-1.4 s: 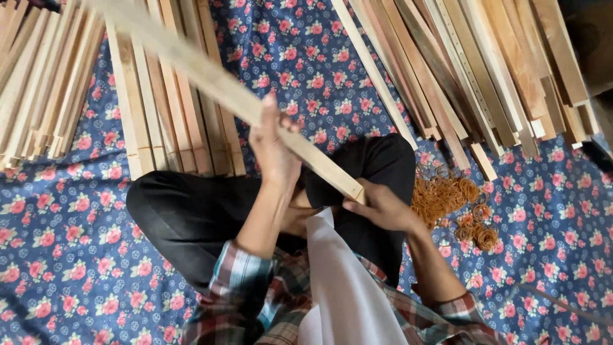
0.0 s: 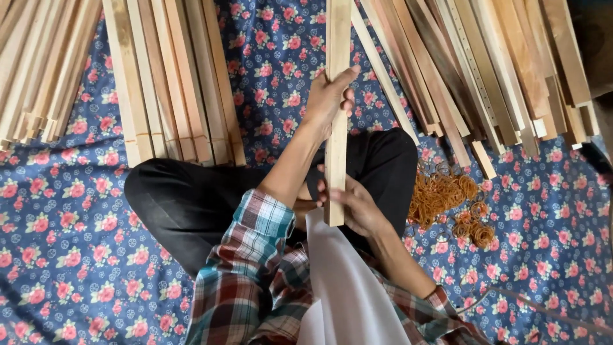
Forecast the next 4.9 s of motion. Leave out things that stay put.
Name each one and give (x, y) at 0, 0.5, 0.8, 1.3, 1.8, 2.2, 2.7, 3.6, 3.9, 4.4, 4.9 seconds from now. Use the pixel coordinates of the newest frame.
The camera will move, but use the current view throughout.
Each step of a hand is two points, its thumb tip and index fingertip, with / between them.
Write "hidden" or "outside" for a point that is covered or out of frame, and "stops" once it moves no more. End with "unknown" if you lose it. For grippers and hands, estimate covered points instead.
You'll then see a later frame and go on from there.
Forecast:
bundle of long wooden slats: (337, 96) (344, 92) (375, 96) (286, 191) (271, 201) (268, 208) (275, 211) (280, 206) (270, 208) (280, 211) (242, 212)
orange rubber band: hidden hidden hidden hidden hidden hidden (433, 159) (365, 171) (368, 165) (378, 168) (374, 181)
left hand: (357, 68)/(347, 78) (367, 77)/(353, 83) (328, 157)/(315, 135) (296, 200)/(282, 181) (376, 160)/(361, 163) (372, 162)/(356, 169) (370, 162)/(358, 168) (360, 153)/(355, 159) (349, 144)/(345, 154) (356, 162)/(349, 161) (353, 186)/(346, 179)
right hand: (328, 191)/(319, 174) (317, 200)/(309, 178) (449, 110)/(424, 94) (427, 132)/(424, 123) (416, 145)/(414, 134) (428, 162)/(434, 164) (440, 154)/(439, 148) (368, 185)/(370, 174) (391, 176)/(382, 166) (411, 172)/(414, 154) (384, 172)/(385, 161)

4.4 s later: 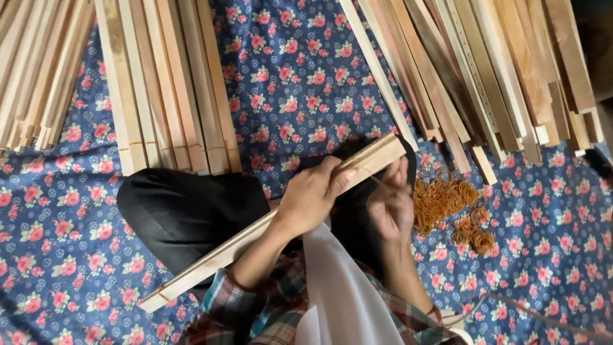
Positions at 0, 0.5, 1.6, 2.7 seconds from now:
bundle of long wooden slats: (272, 224) (234, 224) (387, 158) (399, 138)
orange rubber band: (373, 176) (368, 191) hidden hidden
left hand: (349, 173)/(342, 172) (346, 196)/(340, 189) (322, 159)/(298, 178) (322, 224)/(315, 223)
right hand: (405, 180)/(408, 162) (379, 181)/(379, 169) (537, 90)/(511, 92) (490, 62)/(463, 60)

